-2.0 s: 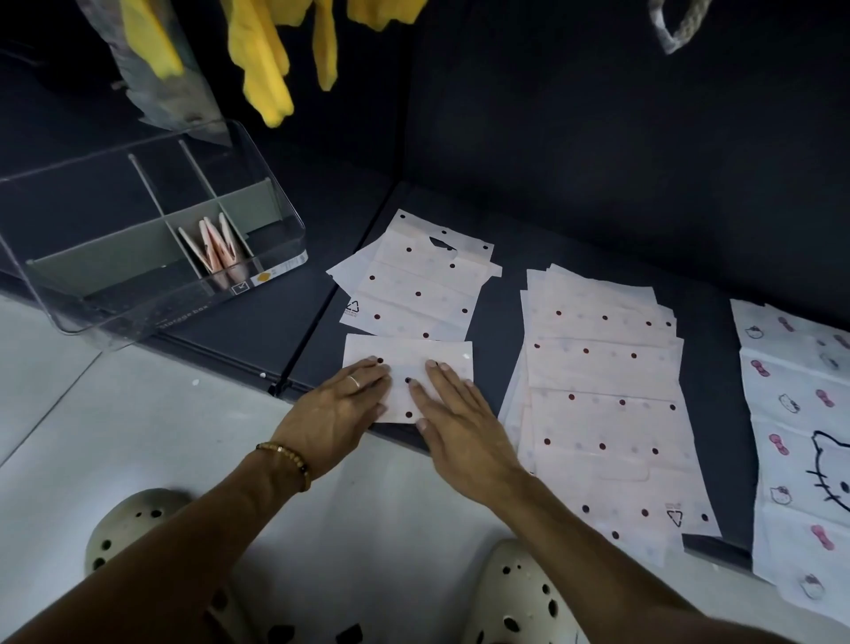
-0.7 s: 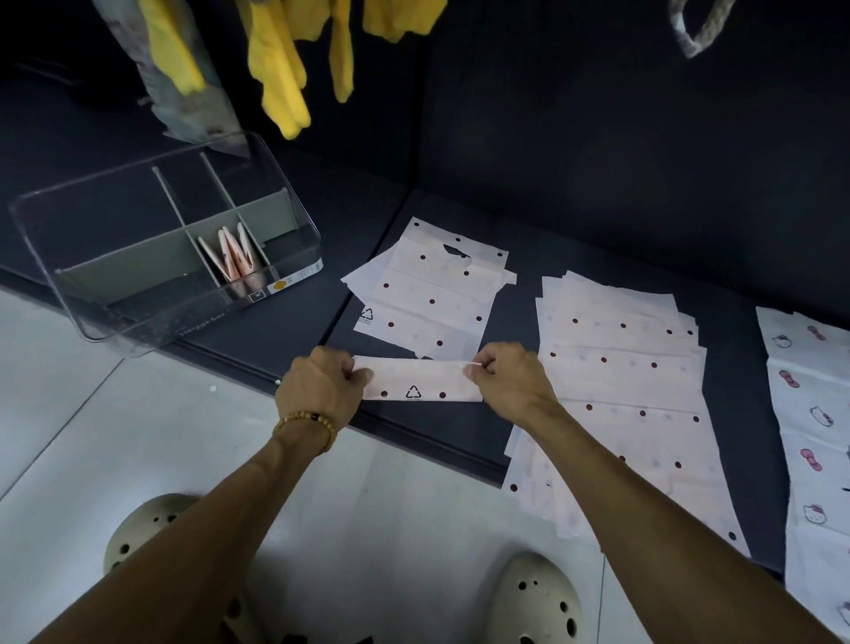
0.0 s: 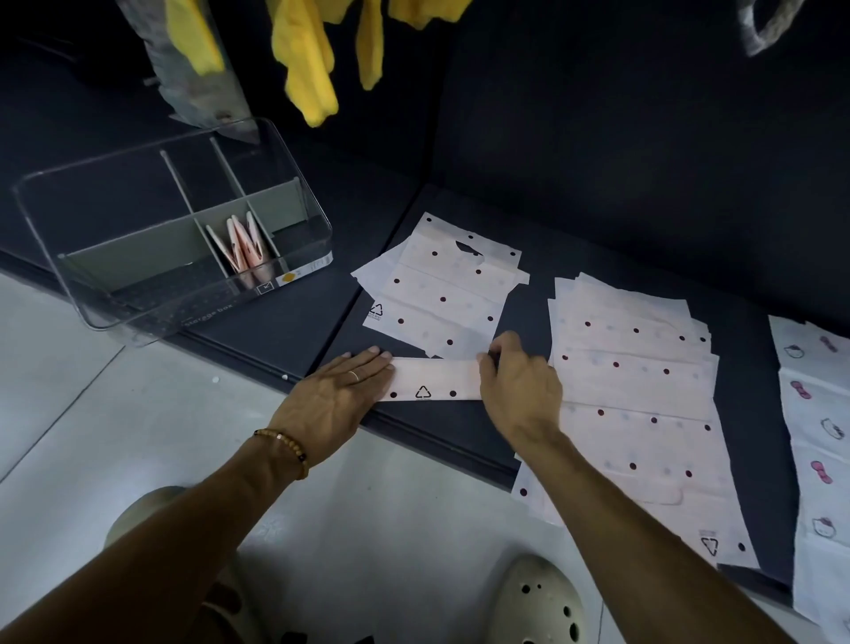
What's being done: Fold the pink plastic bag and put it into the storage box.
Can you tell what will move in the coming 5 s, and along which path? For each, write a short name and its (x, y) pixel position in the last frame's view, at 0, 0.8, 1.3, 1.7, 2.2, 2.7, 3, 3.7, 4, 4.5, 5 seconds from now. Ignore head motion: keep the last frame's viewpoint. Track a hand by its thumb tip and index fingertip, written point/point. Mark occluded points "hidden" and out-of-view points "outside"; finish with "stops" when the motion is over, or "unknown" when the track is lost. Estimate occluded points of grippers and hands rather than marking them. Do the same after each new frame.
pink polka-dot plastic bag: (430, 378) (431, 379) (421, 378) (413, 368) (410, 380) (436, 381) (432, 382) (426, 383) (429, 384) (357, 344) (310, 229)
left hand: (360, 404)/(386, 365) (380, 389)/(391, 358) (375, 428)/(391, 405) (408, 402)/(401, 396) (398, 381)/(382, 378) (418, 388)/(415, 388) (414, 392)/(407, 392) (372, 372)/(373, 350) (417, 364)/(420, 353) (352, 330)/(353, 326) (259, 237)/(247, 240)
right hand: (486, 352)/(496, 352) (457, 410)/(475, 355) (443, 425)/(434, 393) (433, 395)/(425, 403) (429, 374)/(428, 382) (466, 381)/(467, 360) (440, 420)/(454, 367) (437, 420)/(451, 366) (439, 418)/(453, 367) (380, 329)/(370, 330) (337, 230)/(330, 232)

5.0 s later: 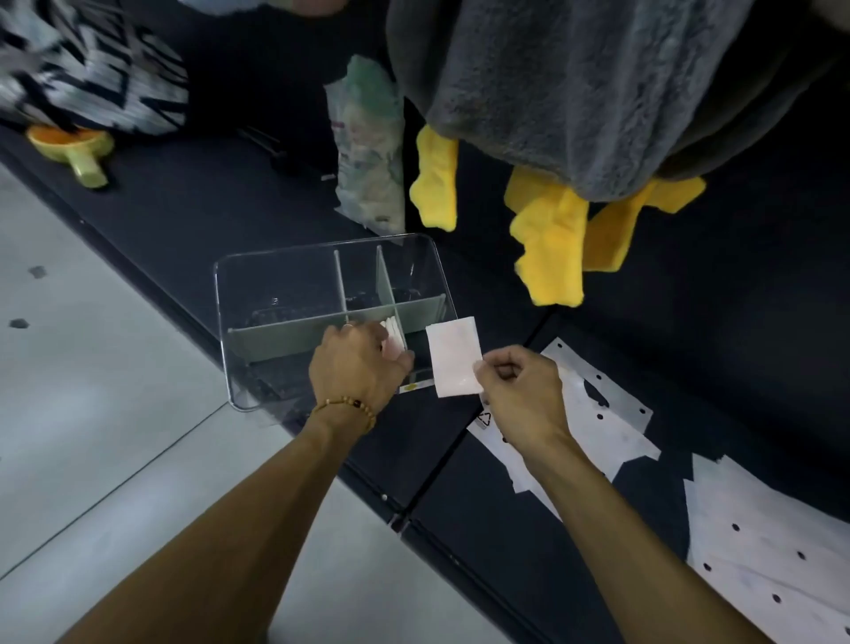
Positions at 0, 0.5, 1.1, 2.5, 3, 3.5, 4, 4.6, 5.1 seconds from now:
pink polka-dot plastic bag: (456, 356) (404, 331) (378, 345) hidden hidden hidden hidden hidden hidden
pink polka-dot plastic bag: (591, 422) (591, 422) (591, 422) (555, 470) (537, 518) (536, 530) (529, 527) (535, 535) (536, 534)
left hand: (400, 348)/(386, 346) (354, 345)/(353, 331) (366, 357)/(360, 341) (524, 544)/(529, 498) (503, 523)/(497, 499) (479, 522)/(468, 540) (471, 513)/(460, 531) (494, 522)/(484, 493) (501, 592)/(516, 524)
right hand: (480, 362)/(477, 365) (425, 334)/(418, 341) (391, 340)/(388, 350) (580, 577)/(568, 560) (580, 613)/(594, 574) (603, 562)/(603, 582) (584, 556)/(594, 588) (589, 551)/(607, 580) (597, 552)/(621, 545)

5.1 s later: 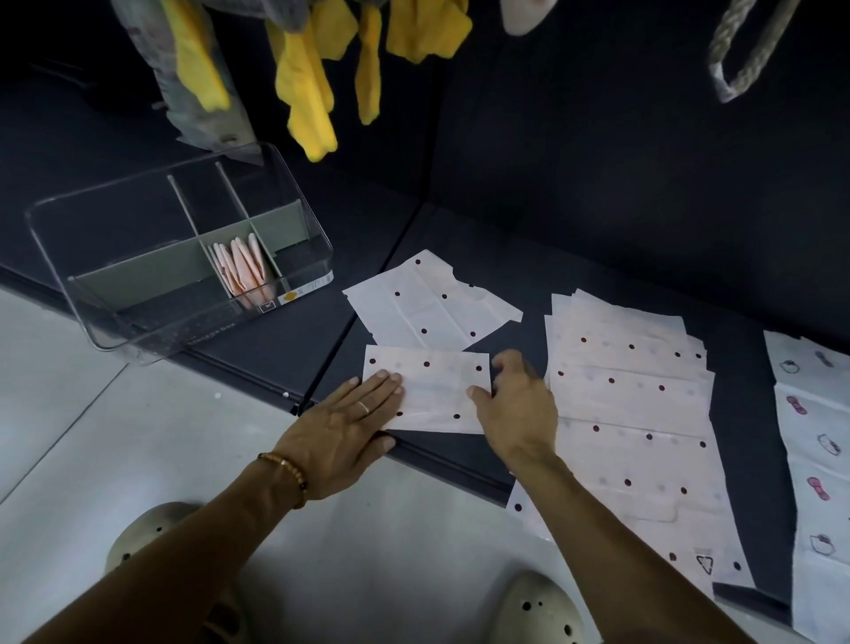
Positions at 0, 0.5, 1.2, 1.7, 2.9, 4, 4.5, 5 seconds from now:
pink polka-dot plastic bag: (428, 389) (427, 390) (429, 392) (428, 390) (421, 390) (425, 385) (425, 392) (449, 403)
left hand: (394, 433)/(402, 383) (386, 429)/(398, 377) (388, 399)/(394, 389) (380, 367)/(363, 383) (383, 392)/(392, 357) (417, 415)/(414, 411) (415, 396)/(395, 385) (434, 414)/(440, 387)
right hand: (473, 386)/(492, 375) (459, 447)/(458, 395) (481, 397)/(482, 402) (482, 377)/(486, 385) (443, 427)/(454, 370) (438, 408)/(433, 410) (451, 389)/(445, 394) (469, 381)/(467, 385)

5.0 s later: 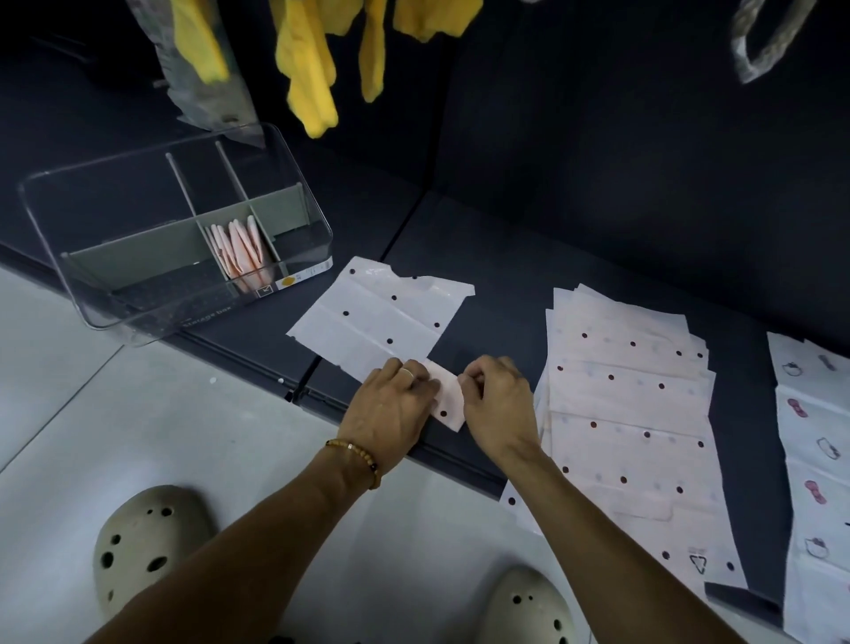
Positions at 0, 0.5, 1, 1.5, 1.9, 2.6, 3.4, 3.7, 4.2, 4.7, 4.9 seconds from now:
pink polka-dot plastic bag: (445, 394) (456, 406) (438, 390) (447, 397) (408, 375) (316, 253) (242, 239) (248, 241) hidden hidden hidden
pink polka-dot plastic bag: (379, 316) (379, 316) (379, 316) (379, 316) (379, 316) (379, 316) (379, 316) (379, 316) (379, 321) (417, 341) (418, 331)
left hand: (430, 405)/(437, 378) (441, 410)/(452, 385) (413, 376)/(425, 347) (444, 372)/(438, 363) (405, 352)/(405, 352) (277, 267)/(268, 248) (221, 252)/(234, 242) (227, 250)/(235, 235) (307, 332)/(310, 318) (368, 351)/(363, 343) (372, 337)/(367, 336)
right hand: (467, 373)/(464, 377) (447, 437)/(470, 381) (445, 437)/(471, 382) (445, 437)/(470, 382) (439, 361)/(425, 363) (335, 246)/(329, 255) (250, 223)/(255, 222) (273, 234)/(270, 244) (385, 375)/(377, 346) (436, 376)/(452, 337) (474, 348)/(476, 360)

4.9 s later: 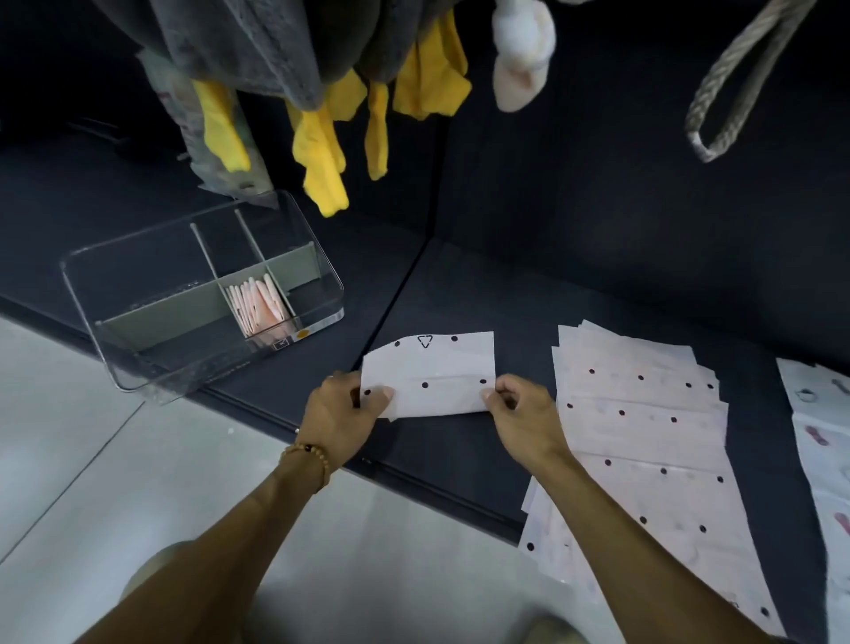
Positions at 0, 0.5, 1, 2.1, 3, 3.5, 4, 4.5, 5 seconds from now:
pink polka-dot plastic bag: (429, 376) (449, 289) (424, 394) (423, 394) (422, 386) (426, 407) (422, 404) (410, 406) (435, 405)
left hand: (385, 385)/(380, 383) (389, 312)/(391, 318) (377, 394)/(355, 415) (399, 428)/(405, 396) (396, 415)/(412, 387) (380, 397)/(368, 407) (378, 385)/(353, 385) (388, 415)/(405, 381) (388, 413)/(401, 380)
right hand: (484, 391)/(487, 403) (507, 312)/(501, 327) (473, 395)/(481, 410) (441, 422)/(443, 382) (454, 420)/(454, 405) (465, 396)/(472, 397) (466, 382)/(479, 390) (416, 405)/(427, 377) (463, 430)/(480, 379)

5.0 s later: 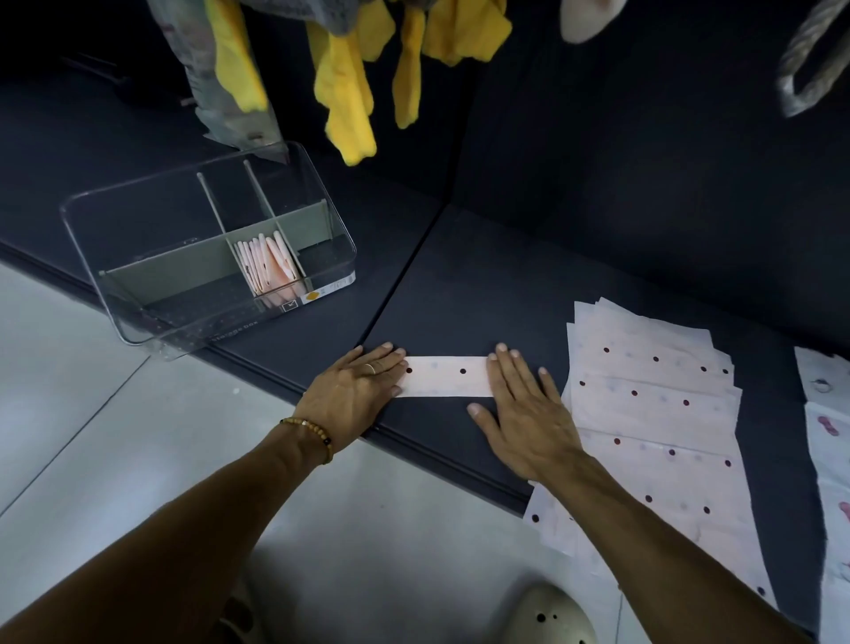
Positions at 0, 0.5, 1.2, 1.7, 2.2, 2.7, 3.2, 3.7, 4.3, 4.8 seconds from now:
pink polka-dot plastic bag: (445, 376) (427, 390) (427, 381) (431, 381) (441, 384) (445, 387) (435, 382) (409, 374) (361, 330) (310, 250)
left hand: (398, 381)/(411, 348) (389, 464)/(399, 425) (413, 383)/(406, 399) (419, 379)/(427, 356) (421, 382)/(415, 376) (437, 393)/(456, 366) (416, 352)/(415, 322) (404, 357)/(400, 355) (302, 296)/(290, 266) (284, 295)/(279, 277)
right hand: (473, 402)/(492, 352) (451, 418)/(452, 386) (446, 391)/(441, 393) (448, 375)/(444, 385) (445, 425)/(465, 382) (444, 428)/(464, 375) (442, 429)/(464, 377) (426, 361)/(416, 355) (382, 321)/(373, 326) (330, 251)/(322, 250)

